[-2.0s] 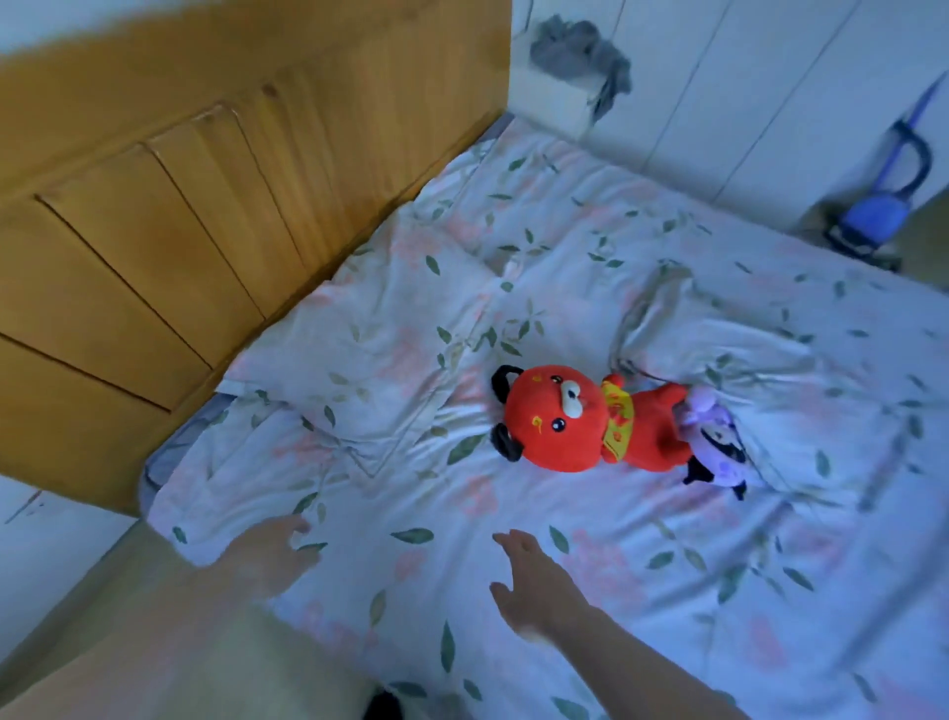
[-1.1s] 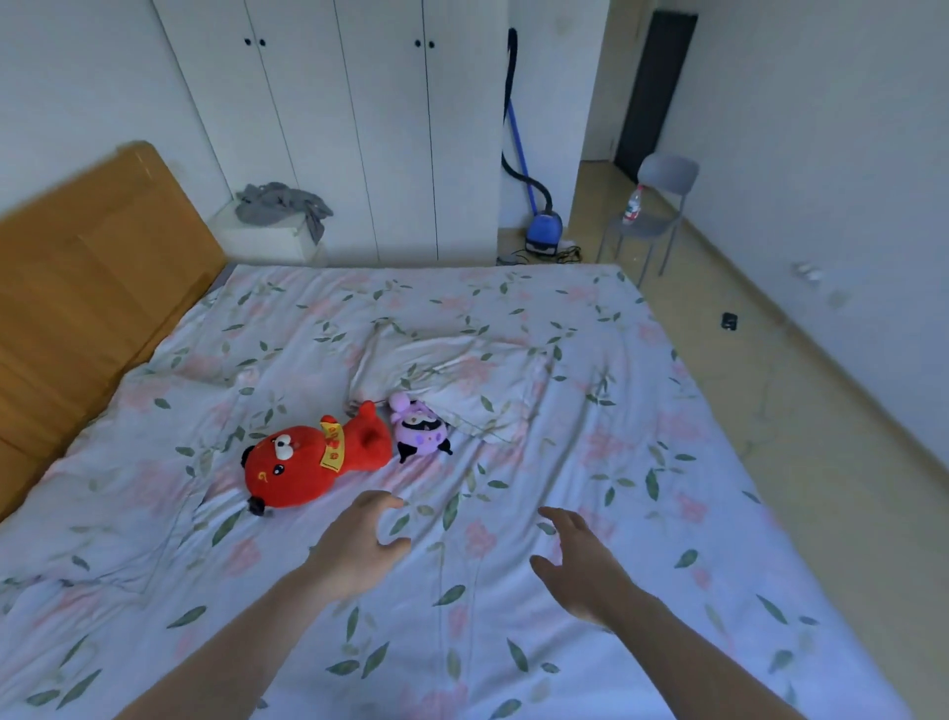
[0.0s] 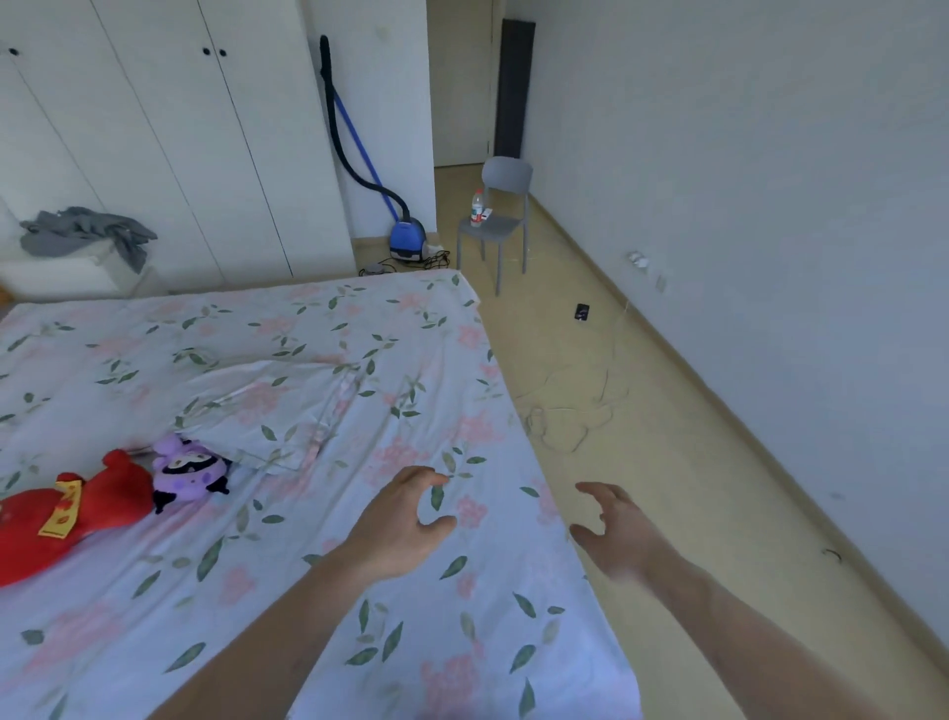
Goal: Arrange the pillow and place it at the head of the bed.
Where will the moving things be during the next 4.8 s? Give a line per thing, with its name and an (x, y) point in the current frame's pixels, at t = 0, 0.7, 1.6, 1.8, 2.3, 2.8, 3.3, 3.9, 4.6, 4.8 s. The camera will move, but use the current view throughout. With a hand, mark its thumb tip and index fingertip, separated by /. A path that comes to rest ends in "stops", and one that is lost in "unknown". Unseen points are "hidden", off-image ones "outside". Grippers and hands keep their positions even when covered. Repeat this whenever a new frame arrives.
left hand: (452, 512)/(444, 477) (437, 446)/(418, 427) (520, 346)/(490, 342) (500, 353)/(471, 353) (459, 272)/(436, 271) (459, 215)/(440, 216) (438, 206)/(421, 210) (394, 161)/(380, 165) (373, 147)/(363, 151) (372, 155)/(364, 160)
right hand: (572, 527)/(575, 488) (516, 393)/(504, 367) (549, 304)/(525, 295) (526, 298)/(501, 291) (480, 245)/(461, 241) (476, 190)/(461, 190) (454, 163)/(440, 164) (397, 142)/(384, 143) (357, 126)/(344, 128) (348, 129)/(335, 132)

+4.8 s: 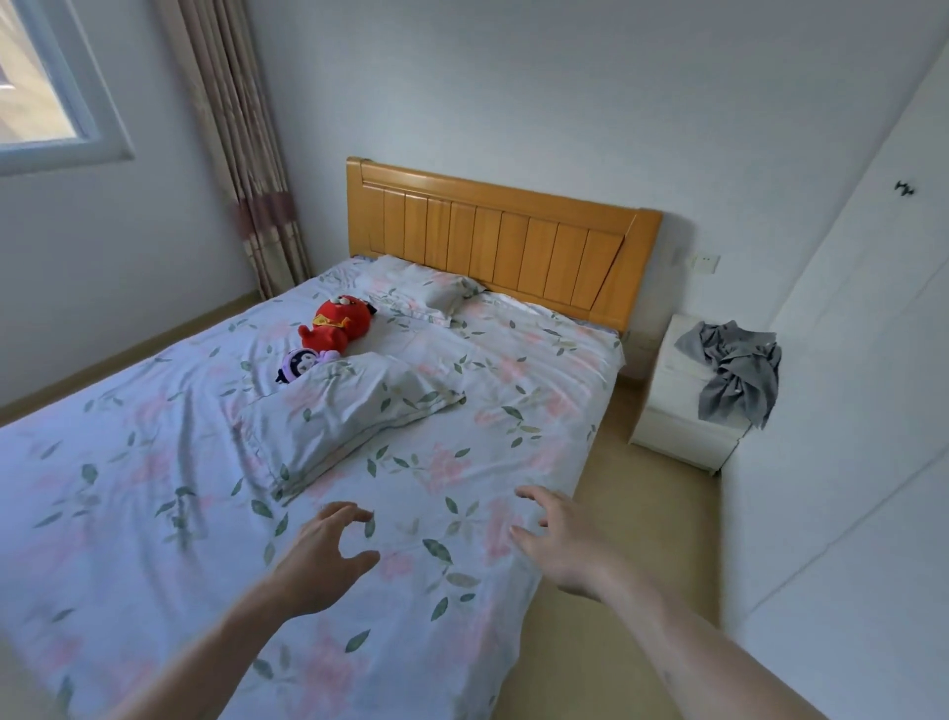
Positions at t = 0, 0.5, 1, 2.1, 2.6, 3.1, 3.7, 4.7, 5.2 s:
floral pillow: (338, 416) (338, 416) (338, 416) (338, 416) (335, 417) (402, 363) (492, 416) (493, 434) (495, 437)
left hand: (379, 553)/(372, 519) (463, 432)/(453, 417) (483, 395)/(468, 392) (428, 378)/(417, 391) (381, 393)/(374, 412) (443, 322)/(439, 328) (494, 397)/(480, 400) (494, 445)/(446, 457) (491, 449)/(444, 453)
right hand: (512, 523)/(518, 487) (562, 412)/(563, 396) (577, 345)/(571, 337) (482, 347)/(477, 344) (479, 382)/(474, 379) (464, 343)/(463, 316) (526, 376)/(518, 376) (471, 384)/(462, 374) (493, 372)/(498, 364)

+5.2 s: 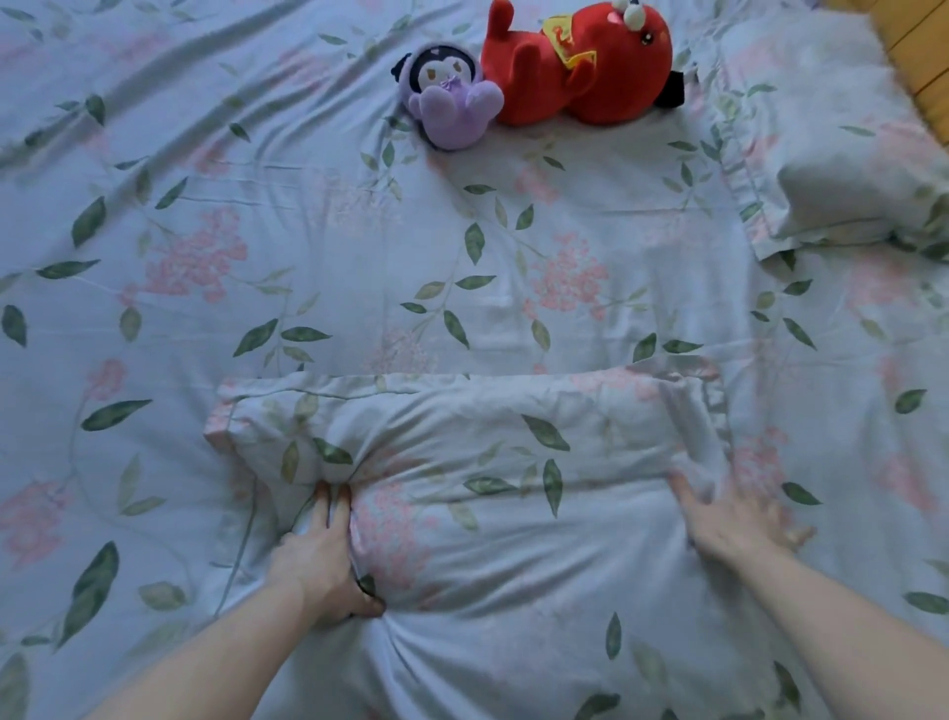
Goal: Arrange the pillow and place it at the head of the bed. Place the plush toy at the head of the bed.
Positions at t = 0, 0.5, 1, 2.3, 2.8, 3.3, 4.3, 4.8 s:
floral pillow: (497, 557) (505, 545) (486, 557) (456, 531) (506, 542) (640, 528) outside (827, 327)
left hand: (396, 601)/(341, 473) (401, 596)/(346, 470) (394, 600)/(338, 473) (400, 591)/(333, 460) (381, 612)/(327, 484) (430, 505)/(390, 449) outside (722, 333)/(698, 299)
right hand: (670, 466)/(721, 457) (410, 617)/(415, 543) (642, 463)/(702, 439) (435, 526)/(449, 459) (655, 502)/(692, 475) (802, 515)/(803, 465) outside (939, 425)/(945, 390)

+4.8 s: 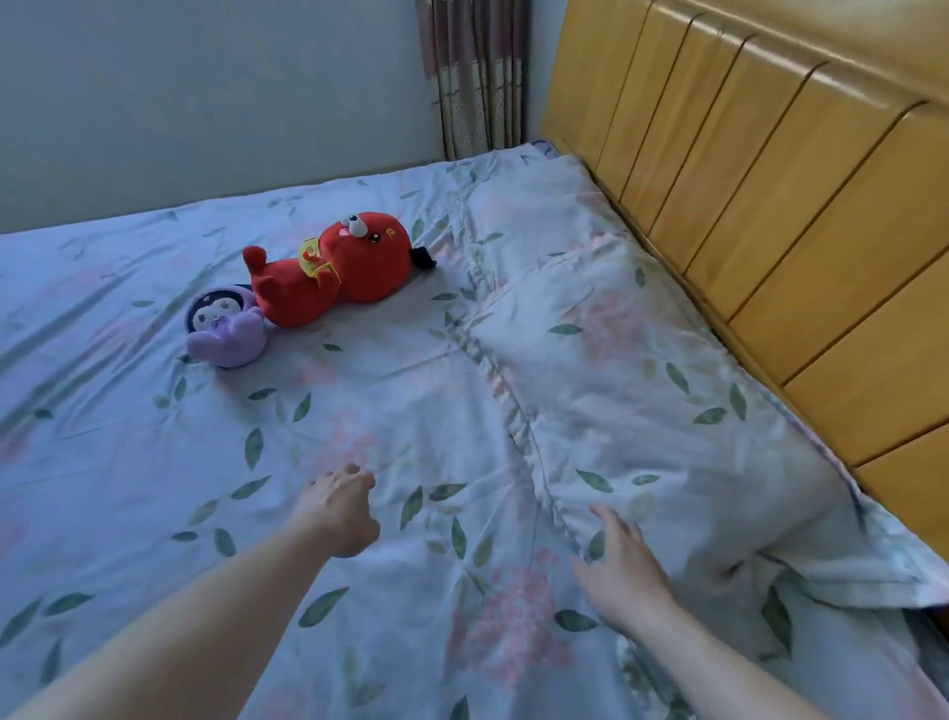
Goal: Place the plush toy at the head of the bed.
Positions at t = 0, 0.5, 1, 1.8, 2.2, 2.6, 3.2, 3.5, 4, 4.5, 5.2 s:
purple plush toy: (225, 327) (225, 327) (225, 327) (217, 332) (232, 390) (246, 465) (377, 634) (518, 689) (851, 707) outside outside
left hand: (376, 515)/(374, 478) (239, 531)/(193, 487) (242, 522)/(182, 475) (239, 516)/(178, 470) (240, 517)/(177, 471) (243, 518)/(177, 472) (355, 583)/(354, 583) (521, 715)/(519, 667) (798, 707)/(787, 630) (813, 625)/(796, 570) (603, 680)/(611, 632)
right hand: (577, 549)/(596, 502) (335, 528)/(349, 476) (307, 544)/(334, 504) (243, 351)/(238, 334) (235, 421)/(246, 407) (267, 492)/(273, 476) (405, 704)/(417, 680) outside outside outside outside

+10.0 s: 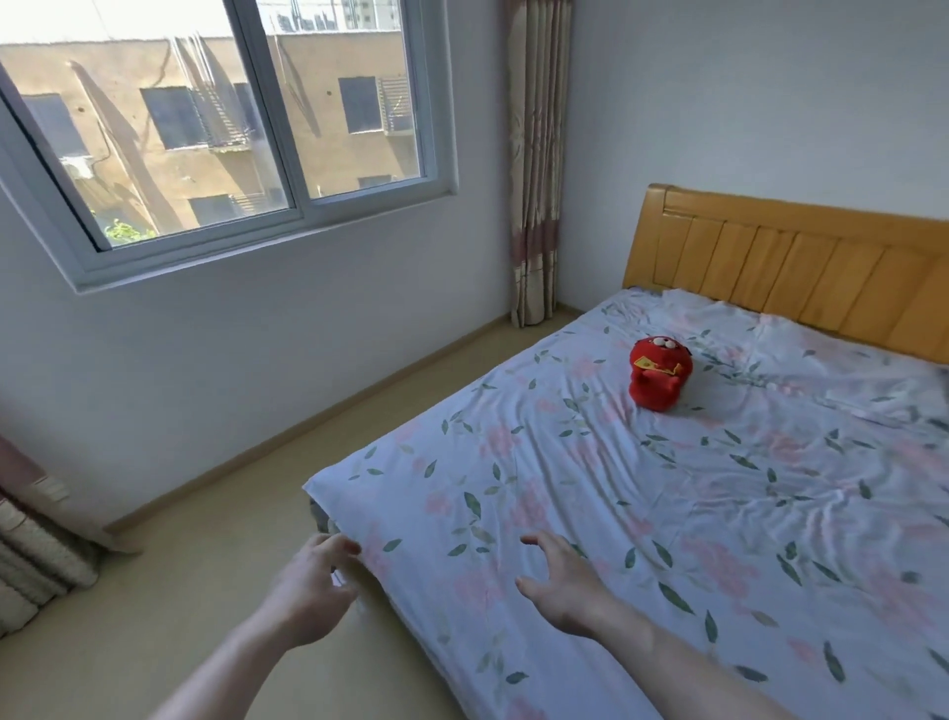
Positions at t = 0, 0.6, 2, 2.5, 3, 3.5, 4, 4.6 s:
floral bed sheet: (667, 490) (667, 490) (667, 490) (507, 488) (506, 481) (506, 483) (490, 492) (475, 486)
left hand: (354, 577)/(366, 548) (375, 463)/(388, 448) (359, 505)/(375, 502) (358, 532)/(367, 520) (338, 530)/(354, 524) (343, 513)/(350, 524) (330, 476)/(327, 470) (325, 471)/(321, 472)
right hand: (517, 570)/(524, 532) (484, 504)/(501, 490) (419, 581)/(438, 582) (430, 591)/(431, 594) (421, 588)/(418, 596) (387, 612)/(394, 608) (384, 552)/(405, 543) (382, 543)/(383, 546)

